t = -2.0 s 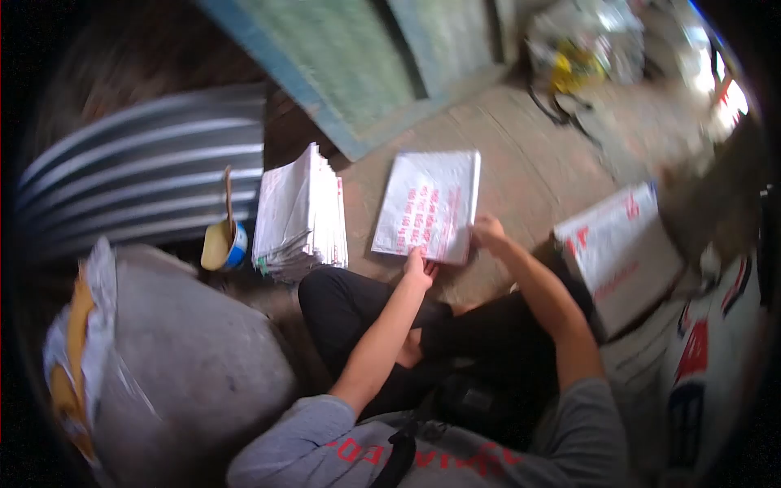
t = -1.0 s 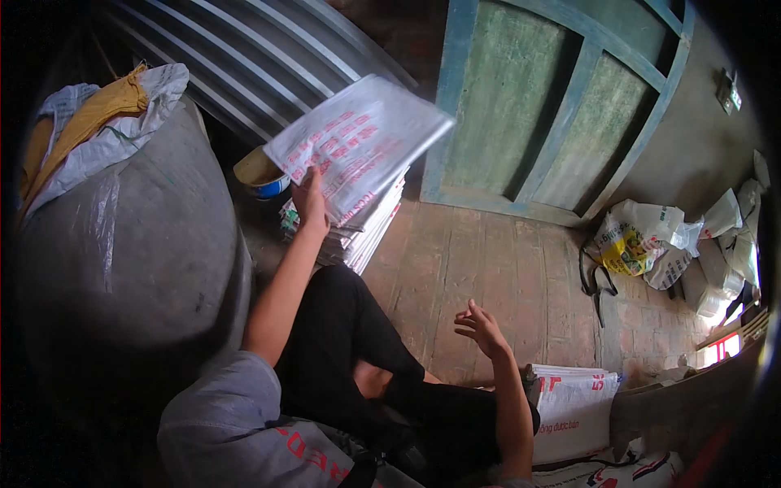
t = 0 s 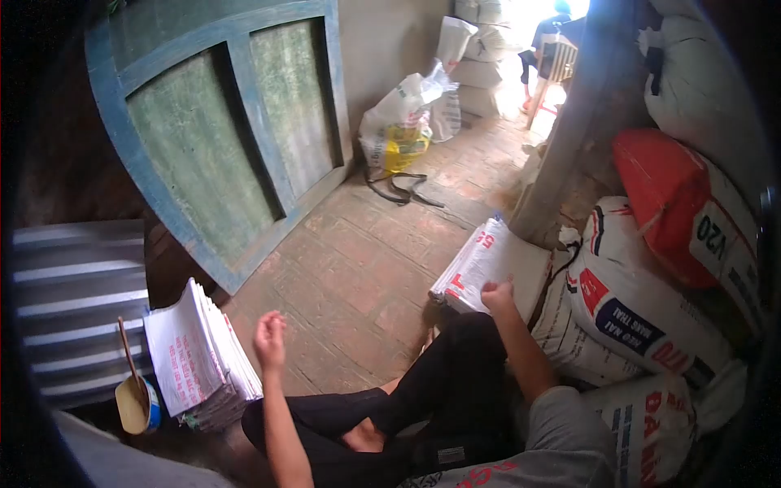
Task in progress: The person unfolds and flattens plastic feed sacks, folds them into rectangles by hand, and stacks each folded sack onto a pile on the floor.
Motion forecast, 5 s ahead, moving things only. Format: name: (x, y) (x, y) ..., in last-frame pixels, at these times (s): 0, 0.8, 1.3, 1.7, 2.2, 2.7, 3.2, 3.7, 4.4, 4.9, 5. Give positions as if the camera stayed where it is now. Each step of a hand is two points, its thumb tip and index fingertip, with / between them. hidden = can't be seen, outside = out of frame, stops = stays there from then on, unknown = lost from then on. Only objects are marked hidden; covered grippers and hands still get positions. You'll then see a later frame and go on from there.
white 551F feed sack: (498, 268) (499, 273) (441, 252) (361, 293) (330, 301) (293, 307) (329, 310) (343, 301) (340, 310) (324, 317) (336, 315)
left hand: (276, 319)/(276, 313) (304, 334)/(303, 327) (328, 336)/(307, 310) (303, 329)/(295, 319) (251, 327)/(254, 329) (211, 348)/(215, 347) (237, 334)/(241, 342) (336, 355)/(333, 345) (286, 369)/(278, 369) (277, 316)/(271, 310) (327, 318)/(318, 307)
right hand: (502, 280)/(497, 278) (525, 303)/(519, 309) (401, 285)/(400, 261) (363, 356)/(339, 328) (388, 330)/(383, 300) (391, 260)/(391, 260) (468, 217)/(467, 215) (430, 226)/(428, 224) (387, 330)/(380, 309) (351, 295)/(349, 303) (354, 280)/(349, 297)

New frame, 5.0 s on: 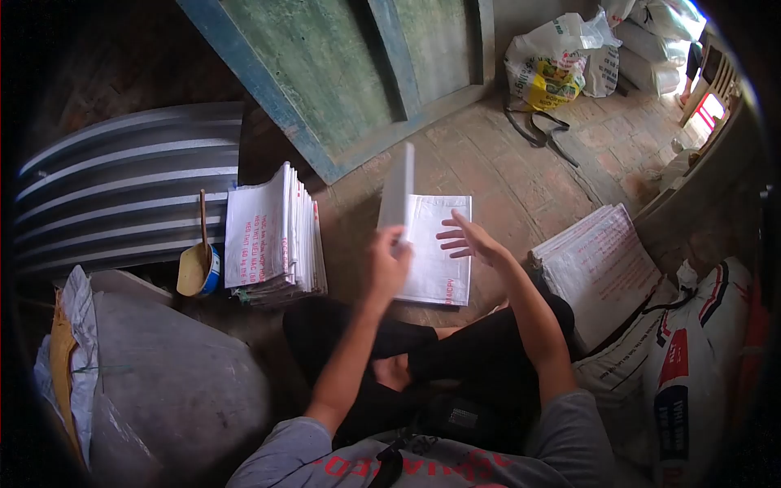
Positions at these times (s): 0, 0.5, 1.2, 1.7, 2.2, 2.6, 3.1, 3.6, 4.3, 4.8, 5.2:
white 551F feed sack: (417, 244) (430, 246) (421, 240) (324, 220) (254, 228) (253, 227) (252, 234) stops
white feed sack with red stripe: (598, 272) (598, 272) (598, 272) (598, 272) (598, 272) (598, 272) (598, 272) (601, 273) (607, 276) (603, 269) (580, 194)
left hand: (407, 244)/(402, 229) (432, 296)/(432, 299) (404, 269)/(410, 270) (287, 229)/(272, 220) (247, 257)/(245, 255) (250, 263)/(251, 261) (326, 238)/(327, 227) (371, 265)/(375, 256) (378, 268)/(382, 261) (378, 267)/(382, 261) (386, 265)/(387, 258)
right hand: (454, 212)/(443, 226) (468, 247)/(471, 247) (457, 234)/(462, 239) (454, 215)/(443, 222) (460, 210)/(448, 213) (511, 198)/(505, 196) (587, 278)/(564, 279) (590, 284)/(576, 287) (608, 287)/(585, 316) (616, 290)/(603, 298) (512, 208)/(522, 206)

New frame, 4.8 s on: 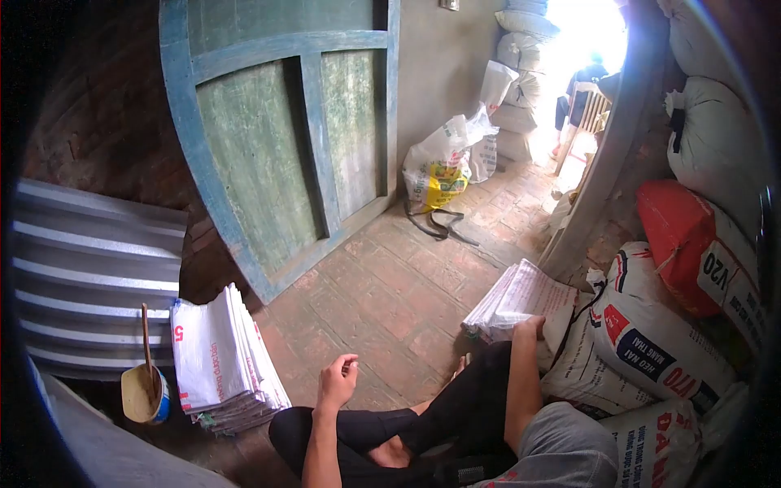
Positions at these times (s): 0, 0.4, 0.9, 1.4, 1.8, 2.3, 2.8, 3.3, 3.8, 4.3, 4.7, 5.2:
white feed sack with red stripe: (531, 305) (500, 258) (427, 303) (423, 308) (394, 316) (380, 323) (370, 327) (381, 331) (394, 322) (372, 332) (372, 331) (383, 337)
left hand: (355, 363)/(355, 358) (360, 360)/(357, 355) (386, 351)/(355, 327) (349, 337)/(341, 337) (294, 332)/(291, 335) (230, 361)/(225, 363) (232, 354)/(231, 359) (304, 341)/(302, 348) (362, 373)/(352, 363) (316, 381)/(296, 381) (287, 365)/(284, 362) (359, 325)/(353, 312)
right hand: (545, 317)/(537, 329) (447, 289)/(454, 285) (408, 374)/(387, 347) (436, 347)/(428, 319) (431, 348)/(427, 315) (473, 266)/(485, 251) (485, 281)/(505, 277) (489, 266)/(494, 266) (471, 266)/(475, 261) (407, 358)/(395, 343) (410, 346)/(404, 329) (399, 311)/(391, 323)

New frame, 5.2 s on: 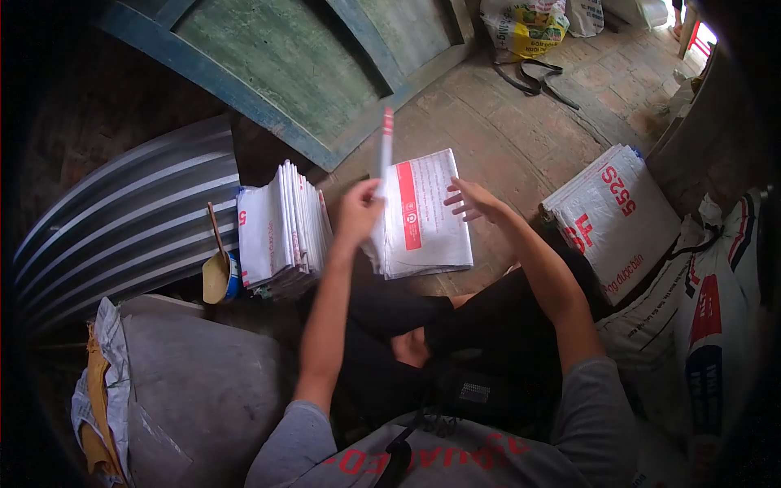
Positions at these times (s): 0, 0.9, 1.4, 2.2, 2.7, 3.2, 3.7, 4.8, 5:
white feed sack with red stripe: (415, 213) (409, 215) (301, 219) (265, 228) stops
white 552SF feed sack: (615, 222) (615, 222) (615, 222) (615, 222) (615, 222) (615, 222) (622, 210) (459, 213) (453, 219)
left hand: (384, 199)/(381, 183) (408, 251)/(422, 252) (275, 221)/(282, 208) (269, 264)/(262, 261) (270, 251)/(267, 263) (352, 228)/(344, 207) (359, 226)/(353, 206) (356, 218)/(359, 217) (334, 217)/(339, 211)
right hand: (450, 180)/(448, 192) (442, 210)/(442, 213) (424, 210)/(413, 206) (483, 179)/(480, 169) (599, 253)/(623, 239) (632, 258)/(623, 255) (639, 190)/(664, 203) (446, 261)/(459, 211) (520, 257)/(540, 191)

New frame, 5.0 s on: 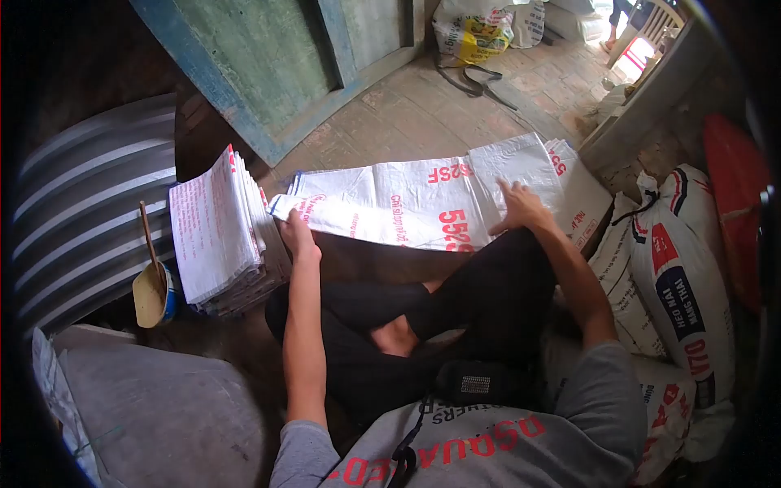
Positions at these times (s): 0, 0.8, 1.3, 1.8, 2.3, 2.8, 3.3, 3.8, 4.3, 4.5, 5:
white 552SF feed sack: (421, 205) (412, 194) (404, 192) (418, 201) (419, 199) (408, 198) (371, 188) (404, 172) (411, 197) (406, 197) (387, 200)
left hand: (293, 209)/(296, 203) (257, 198)/(258, 190) (273, 215)/(263, 210) (297, 206)/(291, 196) (355, 240)/(354, 235) (334, 247)/(315, 249) (268, 203)/(273, 207) (420, 219)/(419, 198) (389, 231)/(368, 218) (400, 237)/(396, 235) (347, 225)/(346, 220)
right hand: (492, 233)/(502, 176) (525, 168)/(540, 145) (553, 140)/(559, 144) (568, 137)/(568, 138) (489, 150)/(492, 143) (458, 219)/(457, 197) (452, 242)/(433, 208) (444, 170)/(438, 175) (448, 191)/(456, 180) (444, 187)/(448, 184) (434, 181)/(427, 183)

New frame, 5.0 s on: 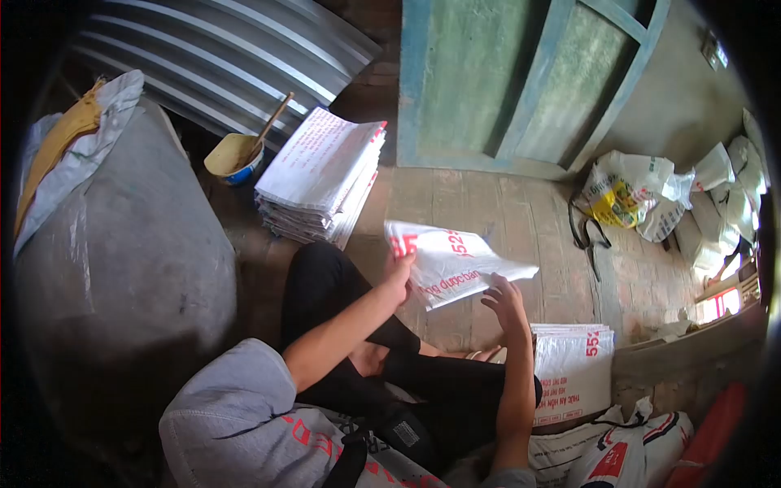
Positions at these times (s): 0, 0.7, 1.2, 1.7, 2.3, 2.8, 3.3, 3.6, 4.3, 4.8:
white 552SF feed sack: (454, 262) (321, 141) (319, 157) stops
white 552SF feed sack: (572, 372) (572, 372) (572, 372) (572, 372) (575, 377) (539, 305) (501, 285) (490, 277) (480, 248) (479, 279)
left hand: (413, 252)/(415, 248) (285, 165)/(277, 164) (375, 208)/(377, 200) (423, 271)/(426, 263) (420, 279)/(423, 271) (449, 316)/(457, 266) (431, 276)/(436, 239) (411, 244)/(402, 236) (390, 189)/(391, 189) (367, 185)/(371, 188)
right hand: (497, 276)/(492, 275) (493, 275)/(483, 273) (549, 283)/(544, 278) (559, 396)/(546, 394) (582, 382)/(575, 400) (472, 317)/(476, 291) (454, 325)/(443, 295) (456, 320)/(444, 293) (539, 314)/(543, 320) (604, 354)/(606, 358)

